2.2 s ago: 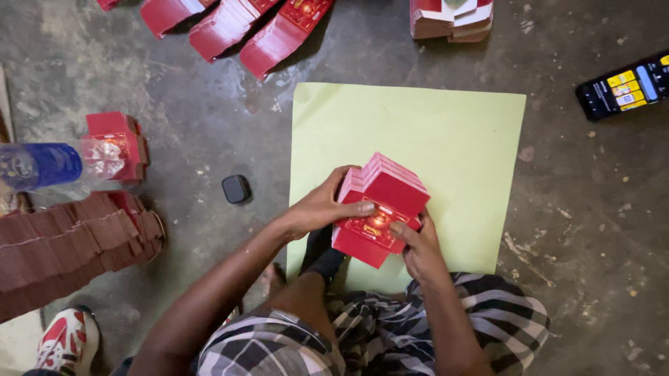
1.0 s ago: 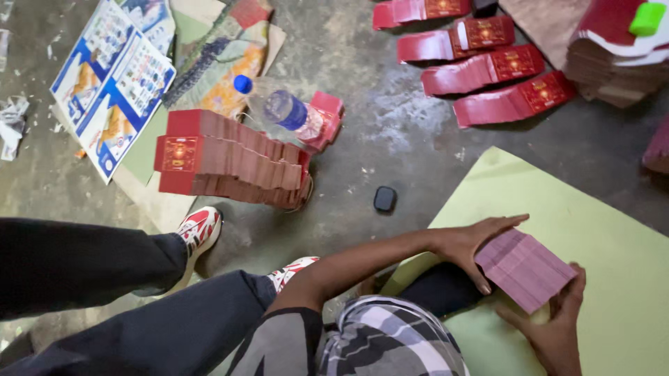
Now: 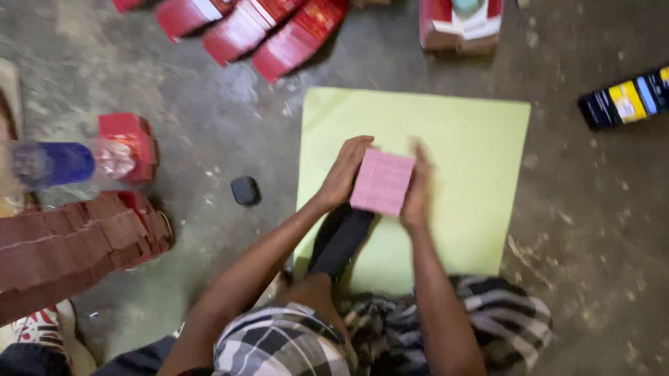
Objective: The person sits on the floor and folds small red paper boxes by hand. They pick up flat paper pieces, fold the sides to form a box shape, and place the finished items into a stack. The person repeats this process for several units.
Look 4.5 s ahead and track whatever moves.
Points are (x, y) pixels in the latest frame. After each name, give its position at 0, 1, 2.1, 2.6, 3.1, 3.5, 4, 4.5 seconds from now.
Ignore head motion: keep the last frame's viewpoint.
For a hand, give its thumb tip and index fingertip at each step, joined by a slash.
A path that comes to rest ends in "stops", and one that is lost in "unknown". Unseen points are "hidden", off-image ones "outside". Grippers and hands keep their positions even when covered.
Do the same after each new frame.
stack of flat red paper box blanks: (383, 182) (377, 194) (384, 176) (386, 189) (389, 183) (385, 184) (390, 193) (391, 194)
left hand: (354, 144)/(369, 150) (351, 141)/(367, 148) (358, 198)/(358, 144) (376, 190)/(367, 170) (354, 188)/(382, 168) (356, 188)/(391, 166) (363, 195)/(387, 173) (365, 196)/(384, 175)
right hand: (425, 164)/(412, 145) (440, 168)/(404, 156) (394, 209)/(416, 164) (405, 206)/(415, 191) (405, 218)/(413, 185) (403, 213)/(409, 182) (401, 213)/(413, 192) (402, 217)/(414, 192)

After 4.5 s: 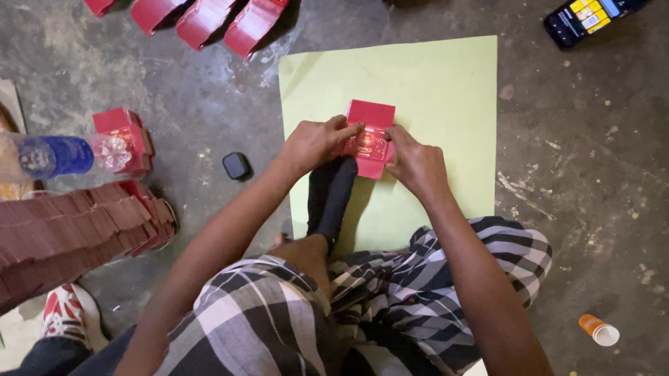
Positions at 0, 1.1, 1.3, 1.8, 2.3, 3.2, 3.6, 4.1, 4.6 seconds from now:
stack of flat red paper box blanks: (369, 140) (360, 111) (360, 105) (358, 121) (356, 118) (358, 114) (357, 118) (353, 109) (358, 107)
left hand: (346, 147)/(360, 123) (350, 125)/(350, 111) (361, 124)/(349, 111) (344, 138)/(349, 134) (348, 151)/(358, 131) (345, 145)/(352, 129) (337, 123)/(339, 105) (338, 125)/(317, 84) (321, 111)/(316, 86)
right hand: (382, 162)/(389, 132) (360, 150)/(365, 150) (367, 152)/(364, 152) (376, 149)/(367, 170) (360, 158)/(365, 173) (354, 153)/(357, 160) (350, 162)/(363, 169) (356, 159)/(350, 152) (357, 158)/(353, 154)

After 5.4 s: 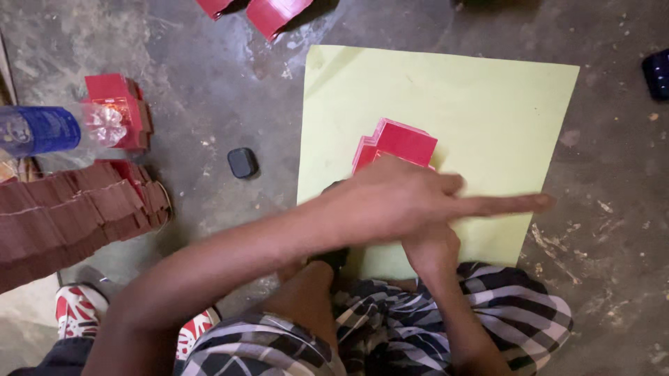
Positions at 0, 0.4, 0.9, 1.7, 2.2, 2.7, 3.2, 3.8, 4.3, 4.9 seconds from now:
left hand: (432, 201)/(496, 192) (380, 197)/(397, 178) (369, 199)/(389, 179) (355, 166)/(354, 135) (364, 169)/(354, 127) (364, 167)/(347, 115) (366, 164)/(370, 135) (371, 164)/(376, 137) (370, 160)/(376, 135) (373, 157)/(378, 132)
right hand: (394, 212)/(403, 221) (396, 210)/(402, 222) (387, 209)/(394, 221) (390, 217)/(385, 210) stops

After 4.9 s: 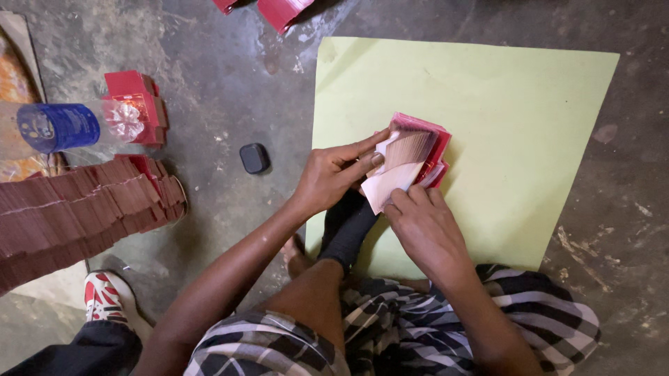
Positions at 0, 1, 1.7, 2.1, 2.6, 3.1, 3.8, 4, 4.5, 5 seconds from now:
left hand: (378, 159)/(384, 132) (385, 153)/(392, 125) (387, 151)/(395, 126) (388, 151)/(395, 127) (392, 149)/(399, 123) (395, 149)/(403, 123) (399, 151)/(405, 125) (401, 151)/(405, 125) (390, 158)/(401, 127) (389, 219)/(404, 210)
right hand: (395, 221)/(393, 213) (396, 220)/(392, 213) (394, 220)/(389, 214) (392, 220)/(389, 215) (390, 221)/(387, 214) (391, 220)/(387, 212) (391, 221)/(388, 214) (391, 221)/(388, 215) (405, 224)/(420, 222) outside

